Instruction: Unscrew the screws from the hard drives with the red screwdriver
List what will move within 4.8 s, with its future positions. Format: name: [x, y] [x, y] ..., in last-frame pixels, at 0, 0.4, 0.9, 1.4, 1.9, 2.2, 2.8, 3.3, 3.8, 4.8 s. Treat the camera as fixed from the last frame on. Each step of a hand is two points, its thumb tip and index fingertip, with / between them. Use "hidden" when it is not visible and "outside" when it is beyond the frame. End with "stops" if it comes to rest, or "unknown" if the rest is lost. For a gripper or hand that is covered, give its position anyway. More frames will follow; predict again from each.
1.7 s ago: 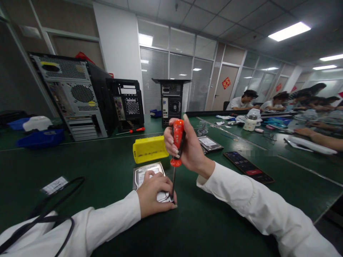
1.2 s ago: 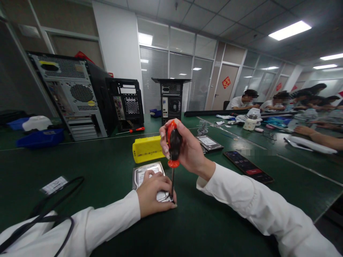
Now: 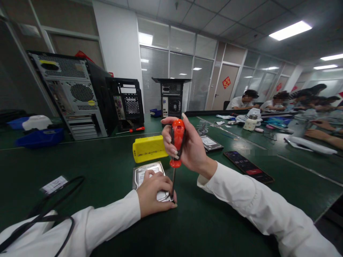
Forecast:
right hand: [184, 116]/[167, 125] [178, 119]/[173, 130] [180, 119]/[170, 131] [184, 116]/[164, 122] [181, 119]/[170, 131] [182, 118]/[170, 128] [176, 122]/[170, 131] [180, 120]/[169, 131] [184, 115]/[168, 128] [171, 126]/[168, 131]

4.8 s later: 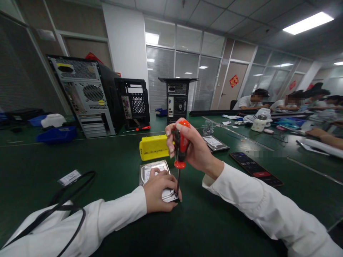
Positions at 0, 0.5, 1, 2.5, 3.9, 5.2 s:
right hand: [179, 126]/[175, 131] [188, 121]/[180, 132] [178, 128]/[172, 139] [163, 139]/[172, 141] [173, 129]/[173, 136] [171, 138]/[178, 141]

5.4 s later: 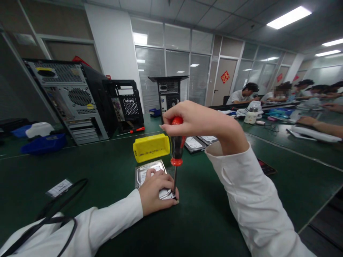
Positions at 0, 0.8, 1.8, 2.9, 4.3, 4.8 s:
red and black screwdriver: [177, 147] [175, 150] [175, 152] [176, 148] [176, 154] [180, 150]
right hand: [161, 131]/[174, 135] [161, 135]/[162, 143] [172, 137]/[167, 133] [162, 137]/[169, 136] [175, 145]/[167, 144] [169, 144]/[173, 140]

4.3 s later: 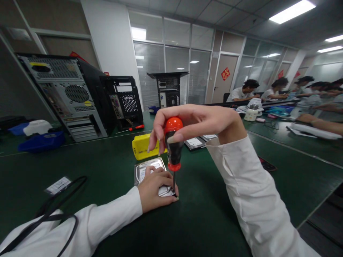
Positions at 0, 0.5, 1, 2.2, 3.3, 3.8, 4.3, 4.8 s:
red and black screwdriver: [174, 151] [179, 146] [177, 145] [173, 141] [175, 145] [172, 145] [171, 148] [176, 149]
right hand: [174, 141]/[165, 140] [167, 140]/[171, 136] [167, 143]/[162, 141] [160, 134]/[167, 132] [162, 126]/[166, 137] [163, 129]/[159, 135] [166, 131]/[159, 136] [170, 143]/[169, 140]

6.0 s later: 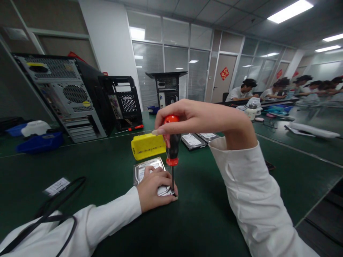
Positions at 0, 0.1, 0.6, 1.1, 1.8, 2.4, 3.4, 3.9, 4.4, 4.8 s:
red and black screwdriver: [172, 146] [175, 146] [172, 147] [176, 146] [171, 144] [165, 147] [168, 132] [200, 119] [189, 148] [189, 153]
yellow plastic parts bin: [149, 146] [149, 146] [149, 146] [149, 146] [149, 146] [149, 146] [149, 146] [149, 146] [149, 146] [141, 145]
left hand: [176, 200]/[177, 197] [176, 200]/[177, 197] [176, 200]/[177, 197] [177, 200]/[177, 197] [177, 200]/[178, 197] [176, 200]/[177, 197] [178, 200]/[178, 196] [161, 167]/[163, 168] [134, 144]/[129, 136] [138, 148]/[131, 145]
right hand: [159, 135]/[160, 139] [161, 132]/[164, 139] [164, 127]/[149, 128] [161, 132]/[161, 139] [160, 124]/[154, 129] [156, 131]/[150, 135] [161, 103]/[163, 113] [182, 101]/[187, 105] [174, 138]/[174, 140] [173, 147]/[176, 147]

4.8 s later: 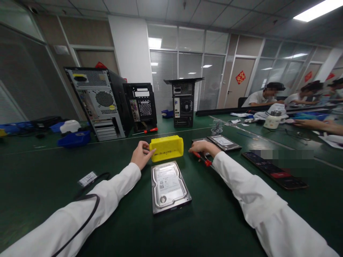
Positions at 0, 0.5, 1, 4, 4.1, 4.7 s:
left hand: [156, 150]/[149, 147] [154, 155]/[150, 153] [155, 157]/[151, 155] [165, 167]/[168, 163] [164, 166]/[167, 163] [171, 166]/[175, 161]
right hand: [188, 152]/[190, 152] [188, 159]/[189, 159] [187, 158]/[188, 157] unknown

